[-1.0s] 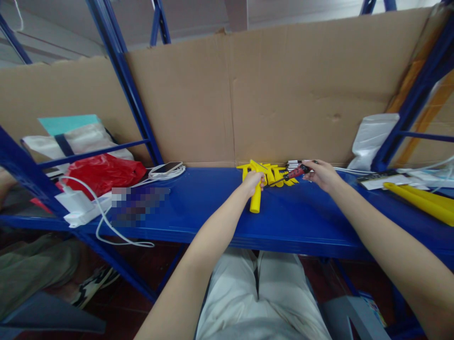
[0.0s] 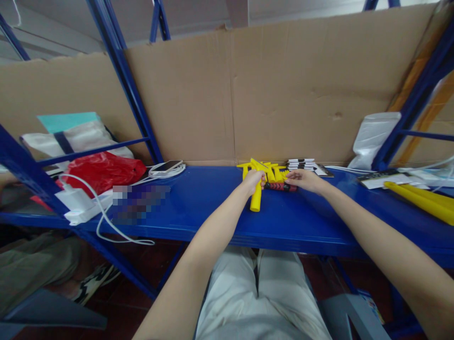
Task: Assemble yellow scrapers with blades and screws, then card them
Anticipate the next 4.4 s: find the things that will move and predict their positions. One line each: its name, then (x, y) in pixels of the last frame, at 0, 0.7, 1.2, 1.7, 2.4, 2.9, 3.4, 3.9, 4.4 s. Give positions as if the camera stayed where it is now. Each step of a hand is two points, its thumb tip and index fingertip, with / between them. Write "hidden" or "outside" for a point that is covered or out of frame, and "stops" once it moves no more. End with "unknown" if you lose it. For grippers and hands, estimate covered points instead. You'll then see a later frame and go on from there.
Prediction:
yellow plastic scraper: (257, 191) (257, 191) (258, 191) (258, 190) (257, 190) (262, 186) (261, 191) (265, 196) (267, 196)
left hand: (265, 175)/(263, 173) (266, 176)/(263, 173) (266, 176)/(263, 173) (266, 176)/(264, 172) (266, 176)/(264, 173) (268, 173)/(258, 159) (272, 178)/(276, 170) (280, 183)/(284, 175) (282, 182)/(286, 173)
right hand: (284, 182)/(287, 179) (315, 182)/(306, 178) (310, 180)/(303, 178) unknown

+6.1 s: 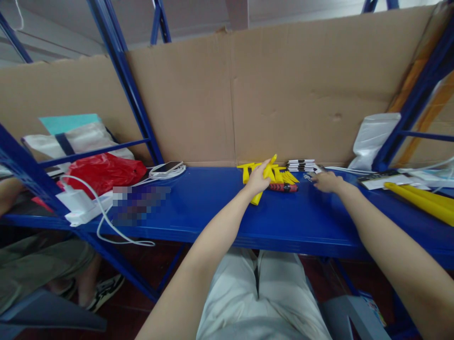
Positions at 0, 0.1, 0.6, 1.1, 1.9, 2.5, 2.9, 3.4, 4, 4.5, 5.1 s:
yellow plastic scraper: (266, 173) (266, 172) (267, 173) (269, 173) (269, 190) (272, 192) stops
left hand: (267, 178)/(271, 159) (266, 178)/(269, 159) (267, 178)/(272, 159) (268, 178)/(275, 159) (279, 182)/(276, 163) (284, 186)/(284, 169) (283, 186)/(284, 169) (283, 186)/(284, 169) (285, 187)/(286, 169) stops
right hand: (313, 182)/(308, 181) (315, 185)/(308, 182) (313, 183)/(310, 185) (310, 181)/(309, 185) (295, 171)/(294, 174) (288, 167)/(288, 170) (286, 168)/(287, 170) (285, 168)/(289, 169) (285, 169)/(288, 165) (288, 172)/(290, 167) (286, 171)/(288, 169)

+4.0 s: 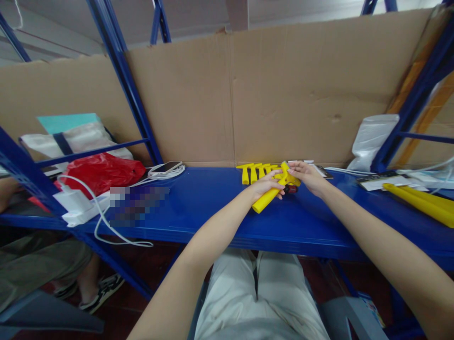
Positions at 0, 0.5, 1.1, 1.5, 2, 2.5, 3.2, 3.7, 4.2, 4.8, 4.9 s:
yellow plastic scraper: (272, 194) (272, 194) (273, 194) (271, 191) (266, 188) stops
red and black screwdriver: (289, 190) (289, 190) (289, 190) (289, 190) (289, 190) (278, 184) (312, 157) (311, 154) (311, 154) (302, 153) (302, 153)
left hand: (284, 188)/(285, 170) (285, 189)/(286, 170) (285, 189)/(288, 169) (283, 183)/(281, 165) (275, 179)/(268, 163) (269, 178)/(261, 164) (269, 177)/(261, 163) (275, 181)/(269, 167) (278, 181)/(272, 167) (273, 180)/(269, 167) (273, 179)/(270, 167)
right hand: (285, 170)/(288, 166) (287, 172)/(290, 168) (285, 172)/(287, 170) (279, 167)/(281, 167) (287, 186)/(294, 187) (285, 185)/(291, 185) (329, 144)/(334, 148) (336, 144)/(339, 149) (337, 143)/(339, 149) (323, 143)/(324, 142) (323, 145)/(322, 142)

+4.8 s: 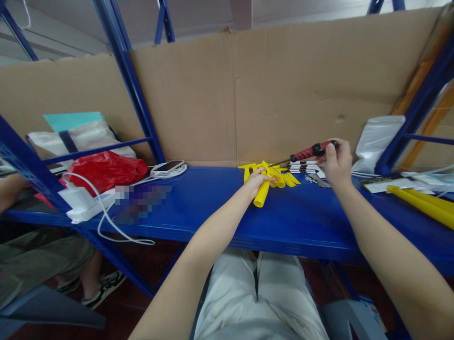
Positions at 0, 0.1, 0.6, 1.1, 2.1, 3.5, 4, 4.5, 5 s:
right hand: (327, 144)/(327, 143) (326, 146)/(326, 143) (325, 149)/(326, 145) (326, 136)/(325, 146) (322, 139)/(324, 152) (328, 137)/(322, 149) (326, 139)/(327, 152) (325, 139)/(323, 150) unknown

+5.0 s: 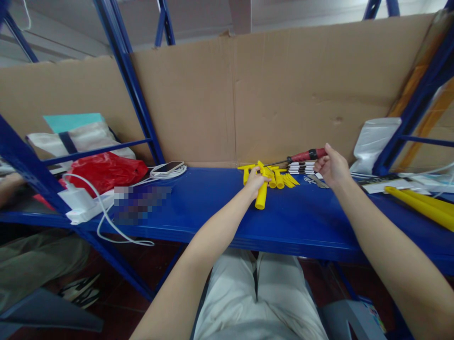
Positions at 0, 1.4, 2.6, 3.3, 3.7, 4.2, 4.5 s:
yellow plastic scraper: (262, 189) (262, 190) (262, 189) (255, 184) stops
red and black screwdriver: hidden (302, 160) (301, 157) (291, 168) (288, 174) (292, 176) (287, 184)
left hand: (271, 180)/(264, 167) (272, 180)/(266, 166) (269, 179)/(262, 165) (259, 174)/(258, 163) (257, 178)/(257, 166) stops

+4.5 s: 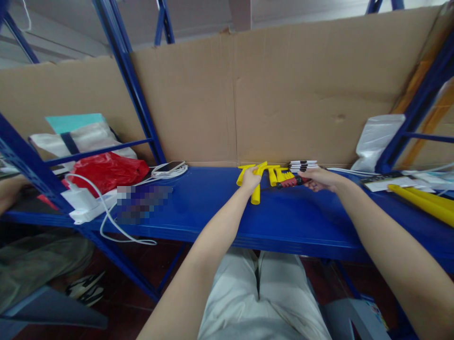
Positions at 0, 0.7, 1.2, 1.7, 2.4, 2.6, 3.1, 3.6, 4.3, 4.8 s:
red and black screwdriver: (289, 182) (281, 189) stops
black and white packaging card: hidden (323, 173) (323, 173) (323, 171) (336, 150) (327, 144) (278, 161) (276, 170) stops
left hand: (259, 178)/(258, 167) (269, 184)/(273, 173) (268, 180)/(270, 171) (266, 178)/(265, 169) (262, 177)/(263, 169) (261, 176)/(262, 168) (260, 172)/(265, 168) (259, 175)/(263, 171) (259, 174)/(259, 170) (266, 178)/(266, 178)
right hand: (292, 173)/(301, 178) (281, 190)/(291, 192) (314, 178)/(323, 178) (312, 175)/(318, 172) (346, 157)/(348, 150) (338, 151)/(337, 144) (290, 165)/(292, 162) (284, 178)/(289, 180) stops

